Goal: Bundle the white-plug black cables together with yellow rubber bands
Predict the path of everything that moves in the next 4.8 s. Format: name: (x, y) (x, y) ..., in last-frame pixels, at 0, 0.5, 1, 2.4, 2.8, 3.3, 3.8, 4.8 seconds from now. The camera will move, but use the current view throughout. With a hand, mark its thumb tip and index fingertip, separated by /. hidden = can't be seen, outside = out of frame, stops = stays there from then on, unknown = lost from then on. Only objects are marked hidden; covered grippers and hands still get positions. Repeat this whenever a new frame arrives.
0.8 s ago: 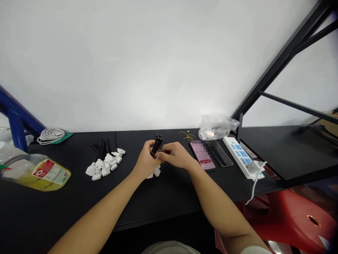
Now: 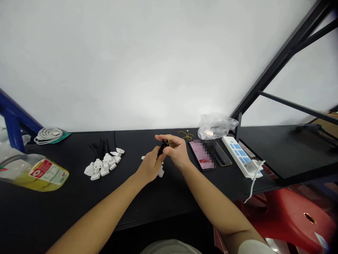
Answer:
yellow rubber band: (168, 143) (167, 142) (160, 148) (163, 142) (165, 142) (172, 140) hidden hidden
left hand: (165, 152)/(165, 155) (166, 153)/(165, 157) (165, 154)/(159, 145) (159, 150)/(161, 149) (162, 152)/(164, 152) (162, 152)/(163, 152) (163, 152)/(164, 146) (157, 152)/(157, 153)
right hand: (160, 149)/(159, 137) (158, 148)/(159, 135) (160, 154)/(160, 154) (169, 138)/(163, 138) (160, 145)/(161, 143) (163, 141)/(162, 132) (165, 145)/(166, 141) (160, 144)/(160, 145)

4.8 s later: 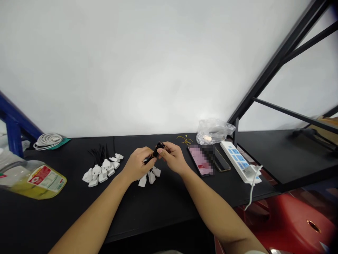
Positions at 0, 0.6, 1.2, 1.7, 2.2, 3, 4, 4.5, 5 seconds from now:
bundle of black cables with white plugs: (152, 159) (160, 136) (160, 131) stops
left hand: (155, 157)/(155, 159) (155, 157)/(153, 148) (133, 144)/(127, 139) (119, 150)/(117, 148) (119, 150)/(116, 148) (149, 152)/(147, 150) (153, 161)/(157, 158) (157, 161)/(156, 158) (152, 157)/(151, 157)
right hand: (158, 149)/(158, 151) (162, 123)/(163, 127) (175, 133)/(174, 132) (186, 145)/(185, 145) (185, 144)/(184, 145) (158, 151)/(159, 154) (158, 151)/(159, 154) (160, 149)/(164, 153) (156, 163)/(157, 162)

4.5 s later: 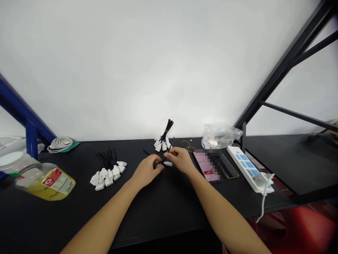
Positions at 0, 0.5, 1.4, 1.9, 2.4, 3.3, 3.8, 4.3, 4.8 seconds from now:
bundle of black cables with white plugs: (107, 171) (107, 171) (160, 158) (161, 162) (159, 159) (163, 159) (165, 156) stops
left hand: (162, 166)/(161, 163) (157, 161)/(156, 161) (161, 167)/(166, 159) (158, 169)/(166, 164) (160, 168)/(168, 161) (142, 159)/(144, 154) (162, 173)/(165, 168) (140, 164)/(140, 167) (149, 157)/(148, 161)
right hand: (164, 154)/(168, 158) (160, 168)/(161, 167) (159, 161)/(161, 161) (162, 171)/(162, 164) (157, 167)/(160, 166) (161, 158)/(163, 163) (163, 155)/(166, 161) (165, 153)/(171, 158) (163, 154)/(168, 159)

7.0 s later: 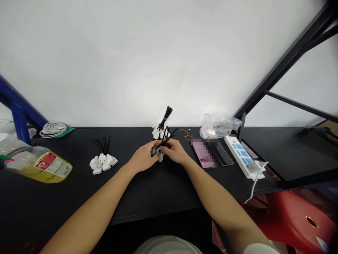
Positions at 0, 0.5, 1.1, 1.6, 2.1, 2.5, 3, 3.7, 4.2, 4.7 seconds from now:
left hand: (157, 155)/(162, 142) (166, 160)/(169, 153) (121, 142)/(113, 141) (127, 137)/(131, 134) (160, 149)/(153, 151) (127, 148)/(125, 146) (158, 151)/(156, 153) (123, 147)/(124, 146) (158, 147)/(155, 144) (117, 148)/(115, 147)

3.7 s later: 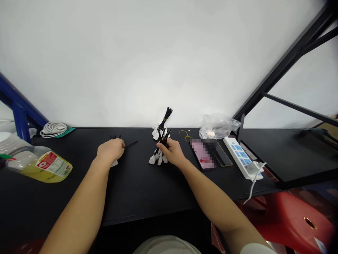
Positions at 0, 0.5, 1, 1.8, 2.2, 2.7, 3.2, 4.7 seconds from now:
left hand: (123, 148)/(124, 146) (158, 148)/(155, 145) (116, 149)/(115, 148) (161, 157)/(159, 145) (129, 141)/(124, 139) (130, 135)/(130, 133) (150, 149)/(146, 144) unknown

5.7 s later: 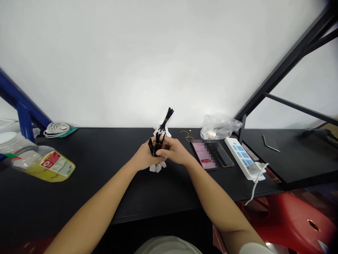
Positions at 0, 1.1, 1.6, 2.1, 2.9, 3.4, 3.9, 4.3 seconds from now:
bundle of black cables with white plugs: (156, 152) (149, 151) (148, 151) (149, 151) (154, 153) (158, 156) (157, 153) (149, 150)
yellow rubber band: hidden (161, 146) (159, 149) (161, 146) (167, 144) (167, 152) (157, 150) (157, 147)
left hand: (165, 159)/(164, 143) (161, 146)/(161, 149) (158, 150)/(156, 152) (157, 149)/(156, 151) (164, 150)/(160, 157) (167, 158)/(164, 160) (163, 157)/(163, 153) (159, 146)/(156, 144)
right hand: (156, 152)/(155, 145) (162, 146)/(164, 147) (163, 145)/(164, 147) (172, 135)/(173, 139) (163, 157)/(168, 128) (158, 173)/(171, 142) (154, 160)/(160, 144) (159, 148)/(168, 155)

